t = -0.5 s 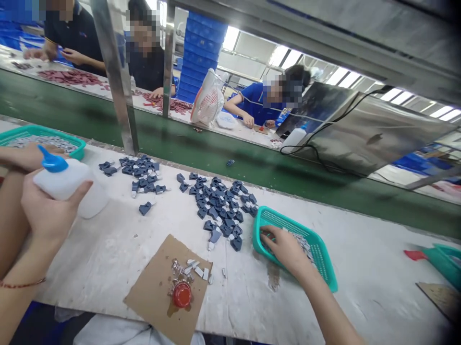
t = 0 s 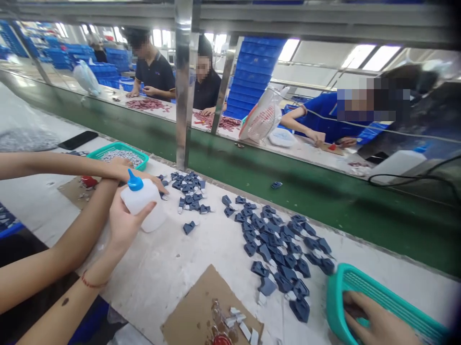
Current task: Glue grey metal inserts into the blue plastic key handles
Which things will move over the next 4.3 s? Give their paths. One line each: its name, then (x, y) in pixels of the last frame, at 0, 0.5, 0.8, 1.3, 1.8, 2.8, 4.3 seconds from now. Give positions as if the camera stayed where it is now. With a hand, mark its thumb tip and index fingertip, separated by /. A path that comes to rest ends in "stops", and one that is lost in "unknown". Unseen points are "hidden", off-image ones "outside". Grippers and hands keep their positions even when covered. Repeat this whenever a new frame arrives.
white glue bottle with blue nozzle: (143, 201) (153, 213) stops
blue plastic key handle: (277, 185) (277, 185) (277, 185) (277, 185) (247, 174) (261, 246) (221, 339)
left hand: (156, 199)/(137, 185) (165, 220)/(137, 193) (190, 249)/(202, 249) (253, 239)/(247, 236) (253, 178)/(250, 170) (274, 249)/(264, 237) (215, 338)/(213, 324)

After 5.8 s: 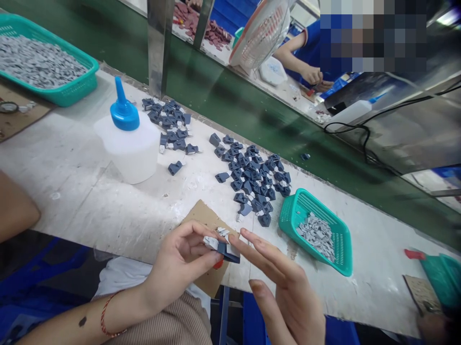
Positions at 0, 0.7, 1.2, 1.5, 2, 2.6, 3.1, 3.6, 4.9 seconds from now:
blue plastic key handle: (223, 249) (266, 227) (284, 105) (278, 99) (267, 89) stops
blue plastic key handle: (305, 156) (305, 156) (305, 156) (305, 156) (301, 133) (291, 123) (305, 164) (218, 230) (195, 231)
small grey metal insert: (233, 251) (252, 228) hidden hidden hidden hidden hidden hidden hidden
small grey metal insert: hidden hidden hidden hidden hidden (274, 256) (282, 251) (273, 252) (225, 261)
left hand: (223, 254)/(215, 243) (249, 221)/(233, 214) (238, 108)/(234, 108) (237, 109)/(231, 105) (295, 139)/(293, 135) (284, 127)/(281, 124) (286, 171)/(279, 163) (221, 225)/(215, 224) (208, 240)/(189, 234)
right hand: (256, 276)/(253, 241) (292, 263)/(293, 216) (323, 230)/(314, 225) (315, 228)/(305, 226) (313, 225)/(304, 223) (277, 256)/(272, 256) (286, 253)/(278, 246) (276, 253)/(272, 253) (230, 266)/(226, 263)

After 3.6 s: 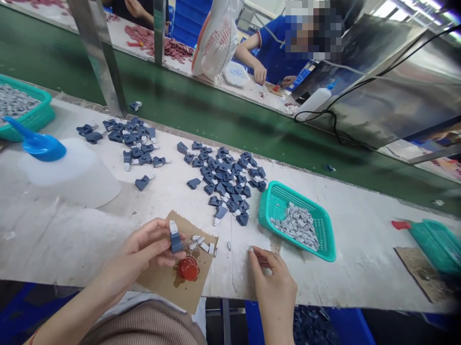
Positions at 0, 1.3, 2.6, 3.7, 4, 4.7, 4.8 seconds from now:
blue plastic key handle: (176, 239) (154, 243) (182, 260) (183, 255) (180, 248) (206, 173) (203, 147)
small grey metal insert: (251, 249) (193, 269) (201, 263) (197, 258) (194, 253) hidden hidden
left hand: (177, 233)/(177, 233) (167, 251)/(150, 248) (194, 266)/(187, 255) (194, 258)/(188, 249) (194, 247)/(185, 244) (220, 180)/(214, 173) (218, 155)/(212, 148)
right hand: (252, 250)/(252, 250) (199, 274)/(193, 271) (204, 267)/(205, 269) (212, 268)/(203, 242) (207, 277)/(207, 234) (283, 240)/(276, 220) (303, 232)/(292, 224)

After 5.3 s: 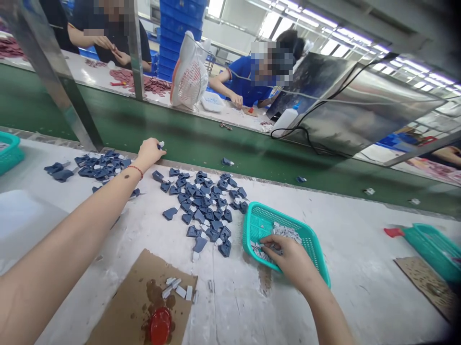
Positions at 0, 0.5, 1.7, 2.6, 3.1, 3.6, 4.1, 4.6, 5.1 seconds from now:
blue plastic key handle: (161, 146) outside stops
blue plastic key handle: (227, 162) (227, 162) (185, 185) (117, 293) (116, 309) (115, 319) (118, 322) (110, 323) (106, 322)
small grey metal insert: hidden (251, 279) (235, 296) (230, 296) (153, 329) (150, 327) (133, 326) (125, 325) (124, 324)
left hand: (167, 151)/(162, 149) (200, 153)/(202, 148) (187, 188)/(186, 183) (127, 292)/(136, 280) (121, 311)/(131, 298) (119, 321)/(127, 307) (127, 324)/(128, 309) (124, 324)/(125, 308) (123, 324)/(122, 308)
right hand: (262, 245)/(259, 244) (253, 277)/(250, 276) (240, 300)/(236, 299) (232, 298)/(233, 299) (163, 332)/(155, 339) (162, 330)/(152, 338) (141, 325)/(138, 330) (134, 325)/(126, 332) (127, 324)/(127, 304)

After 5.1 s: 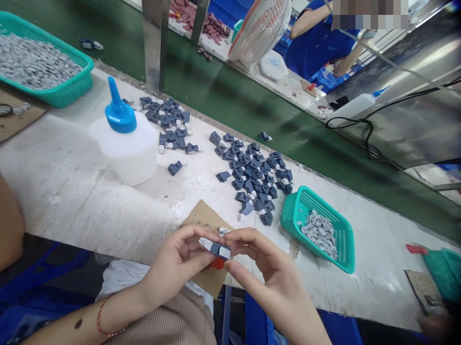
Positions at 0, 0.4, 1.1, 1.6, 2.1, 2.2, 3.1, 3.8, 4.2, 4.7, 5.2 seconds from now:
blue plastic key handle: (215, 248) (219, 246) (233, 250) (286, 225) (223, 98) (215, 96) (51, 10) stops
blue plastic key handle: (265, 136) (265, 136) (265, 136) (265, 136) (265, 136) (265, 136) (301, 110) (269, 213) (223, 239) (214, 243) (203, 250)
small grey metal insert: (224, 253) (229, 253) (249, 257) (288, 234) hidden hidden hidden hidden hidden hidden hidden
small grey metal insert: hidden hidden hidden hidden hidden hidden (270, 256) (270, 256) (271, 263) (271, 262) (228, 264)
left hand: (217, 253)/(218, 242) (226, 253)/(226, 242) (242, 254)/(245, 244) (294, 231)/(295, 223) (224, 95)/(218, 93) (216, 95)/(211, 96) (250, 102)/(249, 105) (249, 199)/(260, 195) (227, 231)/(230, 228) (217, 237)/(214, 228) (210, 241)/(200, 235)
right hand: (229, 254)/(226, 240) (229, 237)/(215, 226) (254, 233)/(225, 225) (295, 217)/(266, 195) (327, 229)/(315, 223) (321, 231)/(308, 224) (273, 255)/(267, 256) (283, 263)/(268, 257) (280, 270)/(275, 266) (276, 267)/(270, 263) (235, 269)/(231, 272)

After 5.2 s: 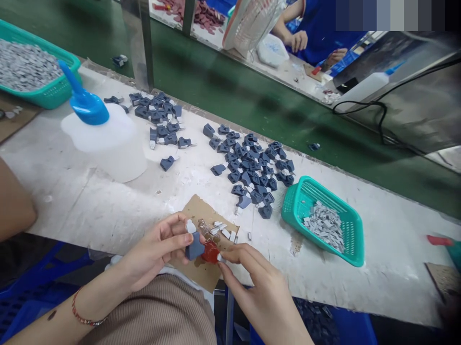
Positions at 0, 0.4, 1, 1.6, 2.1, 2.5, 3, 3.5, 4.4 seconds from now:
blue plastic key handle: (194, 243) (187, 243) (197, 238) (211, 247) (208, 247) (211, 241) (219, 225) (245, 152) (203, 97)
small grey metal insert: (220, 257) (212, 253) (229, 251) (222, 251) (218, 250) (221, 246) (227, 229) hidden hidden
left hand: (197, 233)/(190, 228) (195, 234)/(186, 233) (204, 241)/(199, 228) (217, 255)/(210, 241) (215, 255)/(210, 242) (218, 243)/(215, 230) (225, 225)/(216, 213) (245, 150)/(244, 144) (240, 108)/(240, 98)
right hand: (227, 262)/(223, 265) (218, 255)/(215, 263) (230, 252)/(232, 257) (224, 257)/(225, 260) (220, 255)/(218, 257) (247, 260)/(243, 226) (255, 269)/(264, 210) (330, 228)/(323, 205) (319, 217)/(306, 215)

